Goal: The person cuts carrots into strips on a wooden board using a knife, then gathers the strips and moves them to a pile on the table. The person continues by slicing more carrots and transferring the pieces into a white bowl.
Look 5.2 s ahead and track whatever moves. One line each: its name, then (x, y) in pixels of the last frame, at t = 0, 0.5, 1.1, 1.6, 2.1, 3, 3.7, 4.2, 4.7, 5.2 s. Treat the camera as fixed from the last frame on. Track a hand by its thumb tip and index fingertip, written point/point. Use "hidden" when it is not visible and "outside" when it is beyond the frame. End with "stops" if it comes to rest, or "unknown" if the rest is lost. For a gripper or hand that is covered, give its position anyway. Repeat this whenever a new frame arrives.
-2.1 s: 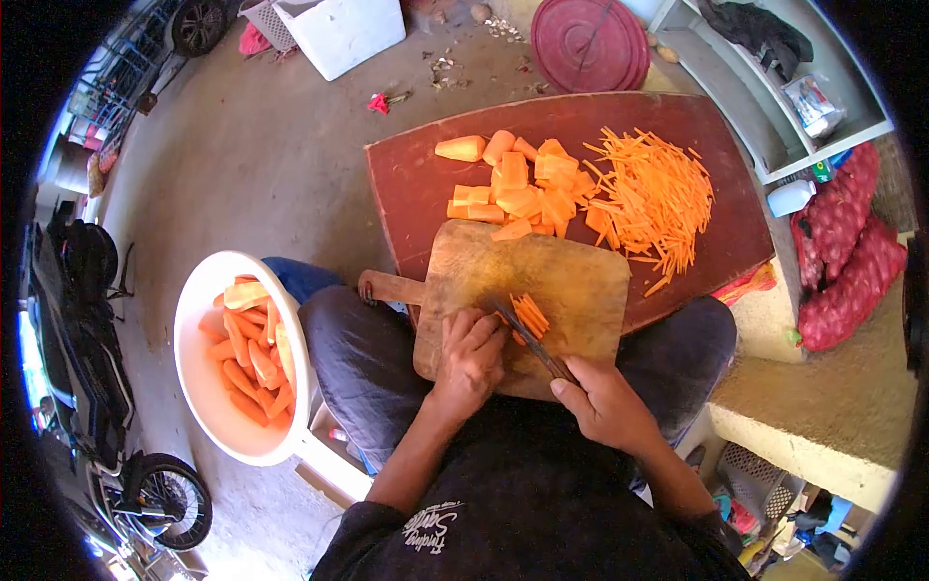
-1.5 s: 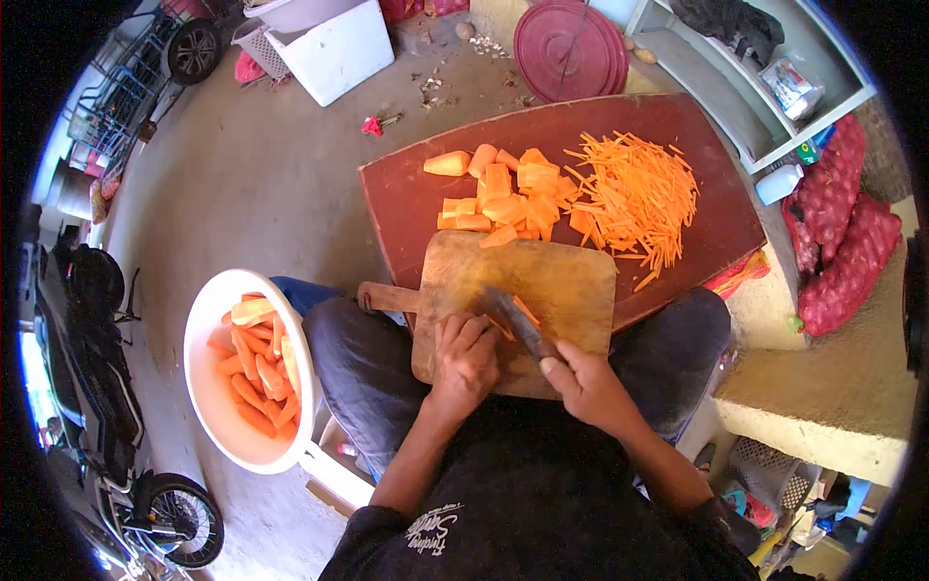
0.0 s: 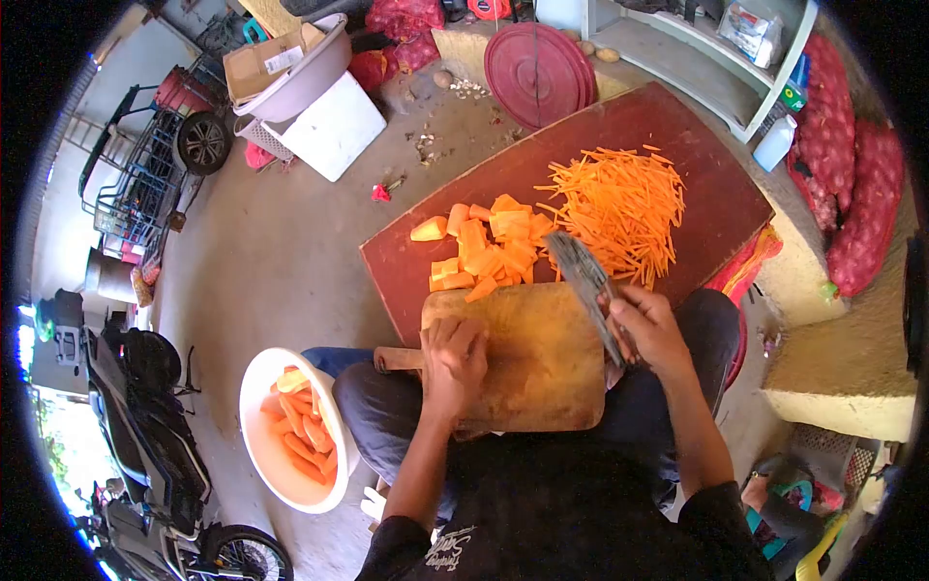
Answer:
cleaver knife with patterned blade: (588, 290) (586, 301) (599, 298) (592, 295) (588, 294) (584, 295) (564, 356) (544, 371) (546, 381) (533, 380)
sliced carrot piece: hidden hidden hidden hidden hidden (455, 260) (508, 353) stops
left hand: (480, 337)/(479, 323) (487, 266)/(480, 248) (583, 286)/(587, 234) (512, 194)/(520, 182) (477, 234)/(461, 206) (466, 267)/(451, 247) (516, 369)/(505, 332) (515, 375)/(503, 347) stops
right hand: (614, 301)/(602, 308) (606, 307)/(591, 310) (608, 344)/(598, 306) (609, 345)/(601, 307) (607, 345)/(601, 307) (606, 342)/(600, 301) (583, 398)/(579, 360) (564, 409)/(565, 375) (560, 415)/(558, 375) (558, 435)/(559, 388)

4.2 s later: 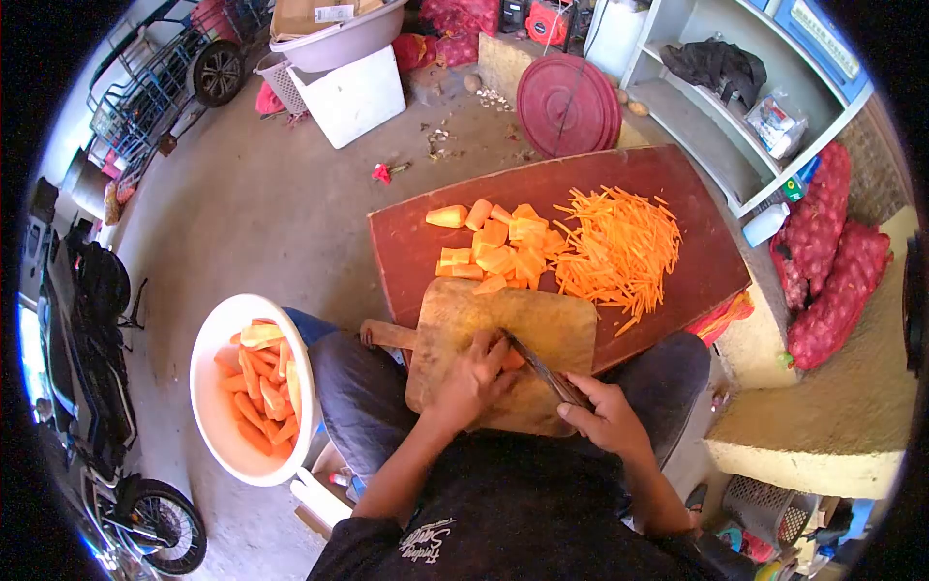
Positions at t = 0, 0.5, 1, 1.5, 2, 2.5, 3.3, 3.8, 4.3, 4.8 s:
cleaver knife with patterned blade: (544, 372) (549, 380) (537, 377) (525, 356) (518, 357) (520, 359) (517, 359) (515, 362) stops
left hand: (510, 373)/(505, 343) (510, 376)/(510, 348) (508, 379)/(510, 348) (508, 378)/(512, 354) (504, 378)/(513, 355) (492, 381)/(509, 357) (492, 379)/(504, 360) (488, 384)/(502, 361) stops
right hand: (560, 409)/(560, 380) (559, 414)/(560, 377) (555, 433)/(559, 389) (540, 396)/(541, 364) (535, 398)/(535, 363) (540, 404)/(541, 376) (537, 396)/(538, 369) (536, 401)/(535, 373) (532, 404)/(532, 377) (531, 402)/(531, 383)

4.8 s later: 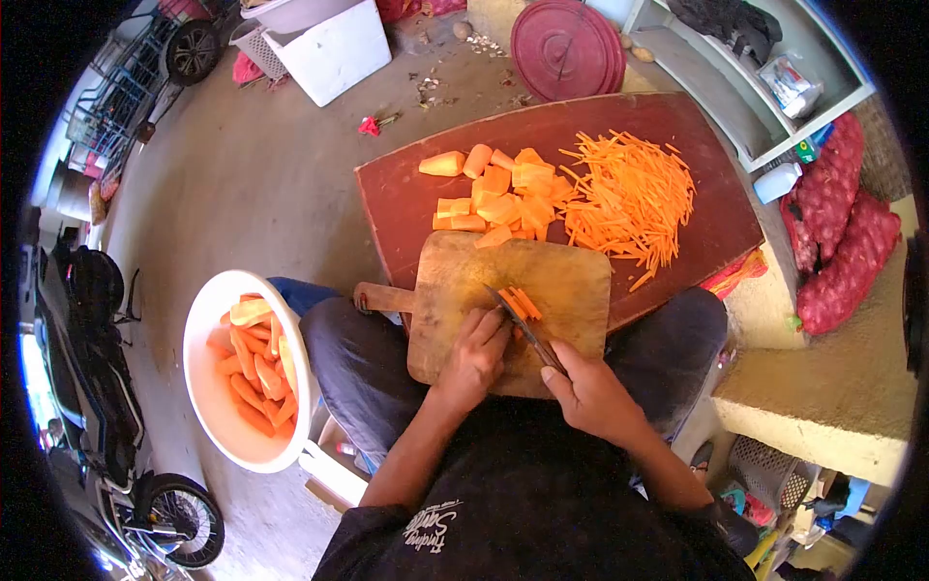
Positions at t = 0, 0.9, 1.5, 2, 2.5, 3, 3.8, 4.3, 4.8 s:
cleaver knife with patterned blade: (525, 330) (521, 325) (533, 325) (540, 352) (526, 369) (511, 371) (637, 229) (633, 222) (618, 252)
sliced carrot piece: hidden hidden hidden hidden hidden hidden hidden (515, 206) (546, 295)
left hand: (496, 351)/(509, 323) (493, 350)/(506, 324) (494, 332)/(500, 317) (512, 336)/(514, 292) (519, 335)/(524, 285) (484, 288)/(476, 257) (493, 228)/(490, 204) (515, 214)/(506, 206) (525, 320)/(549, 287)
right hand: (546, 369)/(545, 347) (543, 367)/(540, 345) (549, 365)/(543, 340) (546, 396)/(552, 372) (539, 405)/(545, 381) (532, 411)/(537, 390) (658, 243)/(641, 242) (642, 246)/(633, 254) (633, 284)/(622, 283)

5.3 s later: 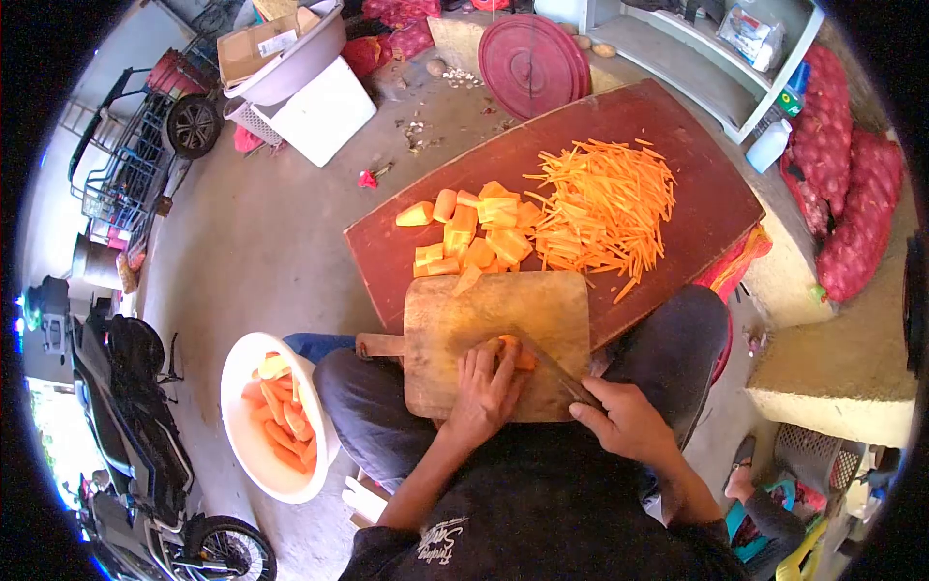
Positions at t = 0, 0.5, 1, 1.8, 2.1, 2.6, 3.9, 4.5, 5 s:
cleaver knife with patterned blade: (559, 373) (559, 372) (550, 380) (539, 366) (526, 356) (533, 361) (517, 353) (522, 363) (521, 371)
left hand: (521, 375)/(515, 340) (514, 380)/(519, 355) (514, 383)/(520, 352) (509, 380)/(516, 352) (510, 378)/(516, 353) (507, 379)/(510, 353) (500, 384)/(506, 356) (499, 387)/(505, 357) (495, 386)/(500, 360)
right hand: (573, 410)/(577, 393) (580, 408)/(583, 390) (569, 418)/(570, 386) (554, 401)/(556, 371) (548, 400)/(551, 370) (552, 400)/(554, 370) (538, 388)/(537, 359) (543, 396)/(540, 371) (536, 397)/(535, 371)

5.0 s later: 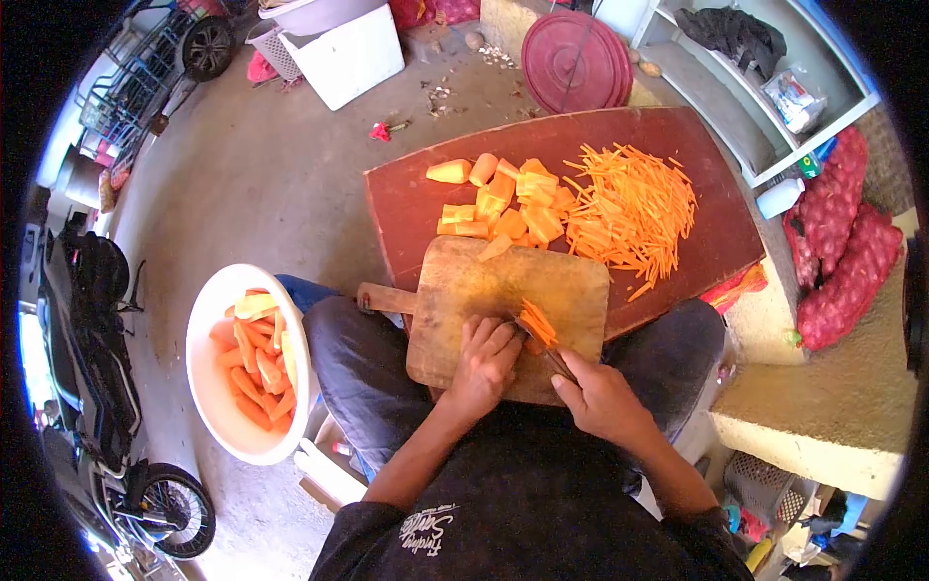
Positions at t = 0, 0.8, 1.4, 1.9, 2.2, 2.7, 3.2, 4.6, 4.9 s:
cleaver knife with patterned blade: (546, 349) (547, 352) (548, 352) (537, 354) (538, 354) (534, 344) (541, 336) (570, 287) (570, 286)
left hand: (510, 361)/(521, 335) (510, 362)/(518, 336) (508, 362)/(515, 333) (506, 361)/(516, 337) (506, 354)/(519, 337) (504, 346)/(512, 332) (506, 348)/(515, 333) (518, 326)/(522, 317) (514, 306)/(512, 295)
right hand: (559, 377)/(559, 351) (561, 385)/(562, 364) (564, 385)/(562, 362) (546, 384)/(551, 361) (547, 382)/(554, 366) (550, 378)/(558, 365) (558, 374)/(563, 366) (594, 312)/(592, 319) (595, 306)/(595, 321)

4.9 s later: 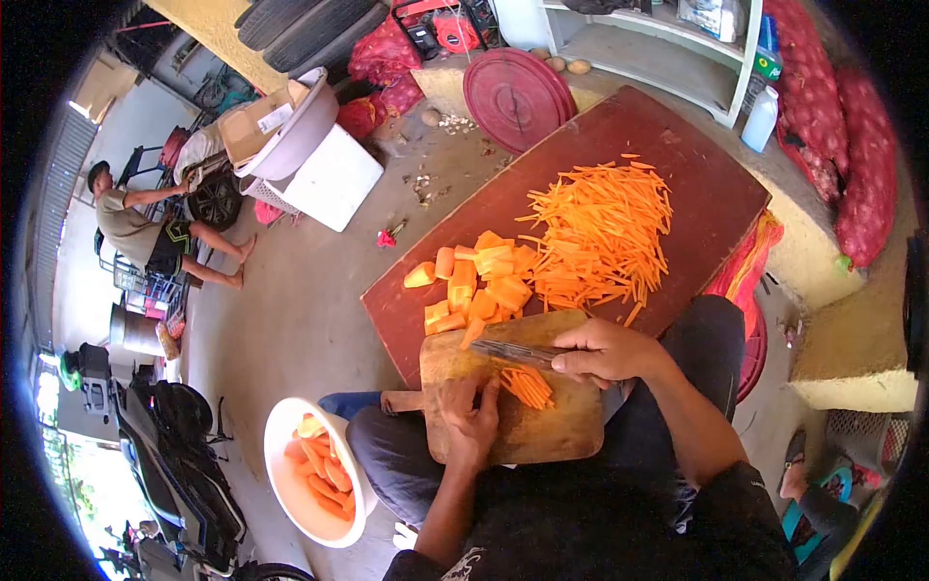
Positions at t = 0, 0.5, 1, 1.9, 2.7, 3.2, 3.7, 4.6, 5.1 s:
cleaver knife with patterned blade: (525, 354) (531, 335) (536, 351) (533, 377) (551, 379) (537, 377) (519, 432) (555, 363) (545, 387)
left hand: (495, 383)/(489, 374) (500, 381)/(497, 367) (499, 381)/(494, 371) (471, 378)/(464, 372) (528, 347)/(525, 316) (471, 350)/(467, 341) (438, 359)/(434, 349) (448, 379)/(452, 357) (450, 381)/(452, 362)
right hand: (554, 365)/(566, 377) (559, 350)/(548, 355) (565, 370)/(561, 368) (569, 403)/(558, 376) (580, 401)/(578, 388) (580, 400)/(570, 379) (555, 446)/(556, 445) (562, 379)/(563, 368) (559, 445)/(562, 425)

